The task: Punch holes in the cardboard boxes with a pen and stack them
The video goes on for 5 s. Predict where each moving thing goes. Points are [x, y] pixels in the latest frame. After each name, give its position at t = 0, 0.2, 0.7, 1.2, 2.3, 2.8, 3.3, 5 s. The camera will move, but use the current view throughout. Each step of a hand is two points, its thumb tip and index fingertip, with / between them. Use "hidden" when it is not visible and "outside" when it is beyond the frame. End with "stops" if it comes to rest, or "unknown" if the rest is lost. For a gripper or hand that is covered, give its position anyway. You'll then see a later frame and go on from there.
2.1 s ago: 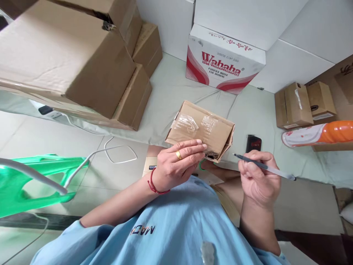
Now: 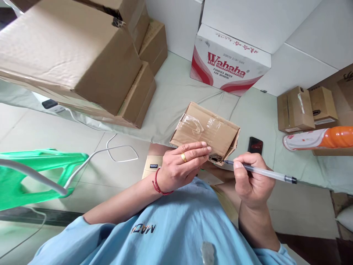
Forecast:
worn taped cardboard box: [206, 132] [206, 133] [206, 133] [206, 133] [205, 134] [205, 134] [208, 129] [211, 138]
clear pen with black tip: [259, 171] [257, 171] [257, 173] [257, 175] [262, 175] [248, 173] [263, 153] hidden
left hand: [203, 161]/[210, 159] [203, 161]/[210, 160] [202, 161]/[210, 160] [202, 161]/[210, 160] [200, 162]/[209, 161] [200, 163]/[209, 162] [199, 155]/[211, 151] [194, 164]/[197, 126]
right hand: [234, 162]/[233, 166] [233, 162]/[232, 165] [233, 163]/[233, 167] [233, 164]/[232, 167] [233, 165]/[233, 169] [222, 165]/[222, 166] [251, 148]/[251, 149] [212, 165]/[217, 146]

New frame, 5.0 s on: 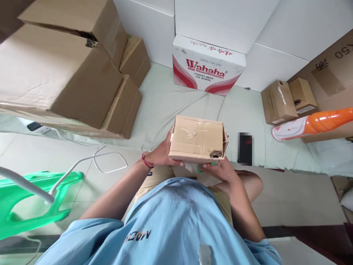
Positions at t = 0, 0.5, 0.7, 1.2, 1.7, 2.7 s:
worn taped cardboard box: [199, 139] [208, 109] [210, 89] [201, 79] [202, 82] [207, 97]
black smartphone: [245, 149] [246, 146] [246, 147] [245, 151] [243, 153] [230, 138]
left hand: [184, 166]/[184, 129] [195, 129]/[183, 95] [199, 102]/[189, 76] [178, 56]/[182, 63] [197, 86]/[188, 74] [202, 109]/[190, 93]
right hand: [203, 165]/[207, 146] [236, 152]/[251, 148] [236, 153]/[251, 148] [236, 158]/[251, 155] [237, 159]/[243, 154] [212, 149]/[239, 135]

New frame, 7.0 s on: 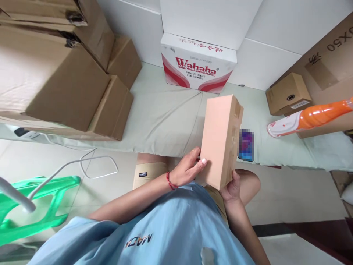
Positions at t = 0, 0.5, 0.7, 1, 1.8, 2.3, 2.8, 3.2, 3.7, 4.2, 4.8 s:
narrow taped cardboard box: [221, 141] [208, 138] [204, 140] [205, 143] [232, 144] [210, 184] [216, 158] [228, 148] [213, 152] [190, 135] [191, 134]
left hand: [205, 159]/[210, 156] [195, 157]/[198, 148] [186, 152]/[193, 150] [183, 152]/[192, 153] [201, 172]/[205, 153] [194, 146]/[207, 156] [208, 159]/[207, 140] [206, 168]/[203, 137] [197, 152]/[191, 139] [189, 148]/[184, 131] [183, 141]/[184, 136]
right hand: [232, 169]/[221, 162] [220, 167]/[212, 167] [224, 180]/[218, 161] [218, 190]/[215, 163] [222, 184]/[228, 160] [231, 171]/[241, 153] [242, 164]/[239, 153] [232, 167]/[232, 151] [223, 171]/[227, 154] [209, 141]/[208, 135] [212, 141]/[219, 146]

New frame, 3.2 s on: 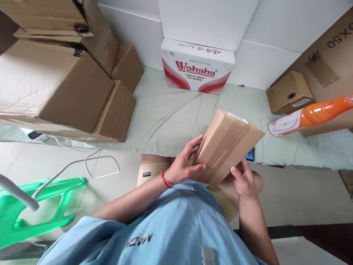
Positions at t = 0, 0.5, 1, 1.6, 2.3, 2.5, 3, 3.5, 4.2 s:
clear pen with black tip: hidden hidden hidden [219, 142] [212, 163] stops
narrow taped cardboard box: [227, 147] [213, 151] [191, 135] [192, 134] stops
left hand: [207, 167]/[203, 136] [197, 152]/[192, 139] [190, 147]/[185, 131] [184, 141]/[185, 137] stops
right hand: [233, 166]/[232, 151] [223, 170]/[227, 153] [209, 141]/[209, 135] [213, 141]/[220, 146] [193, 160]/[194, 159] stops

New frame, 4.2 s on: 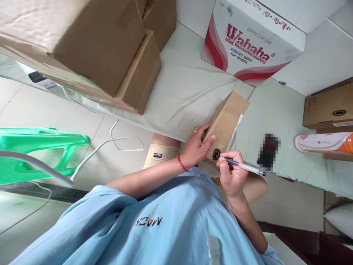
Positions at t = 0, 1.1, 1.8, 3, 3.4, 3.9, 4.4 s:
clear pen with black tip: [243, 166] [242, 166] [243, 167] [246, 161] [244, 161] [262, 159] [246, 148]
left hand: [214, 136]/[211, 128] [214, 135]/[211, 128] [213, 135]/[211, 128] [214, 136]/[211, 128] [214, 136]/[211, 128] [207, 132]/[206, 129] [192, 141]/[187, 157]
right hand: [221, 157]/[220, 157] [220, 158]/[219, 160] [222, 160]/[220, 162] [226, 152]/[225, 154] [222, 151]/[222, 152] [244, 148]/[244, 149] [237, 146]/[238, 155]

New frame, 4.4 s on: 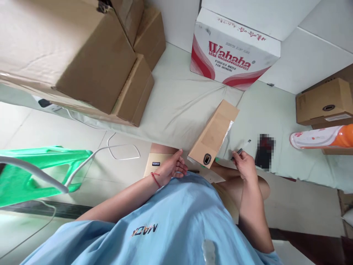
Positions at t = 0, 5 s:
clear pen with black tip: [241, 150] [234, 142]
left hand: [186, 147]/[183, 164] [182, 130]/[182, 124]

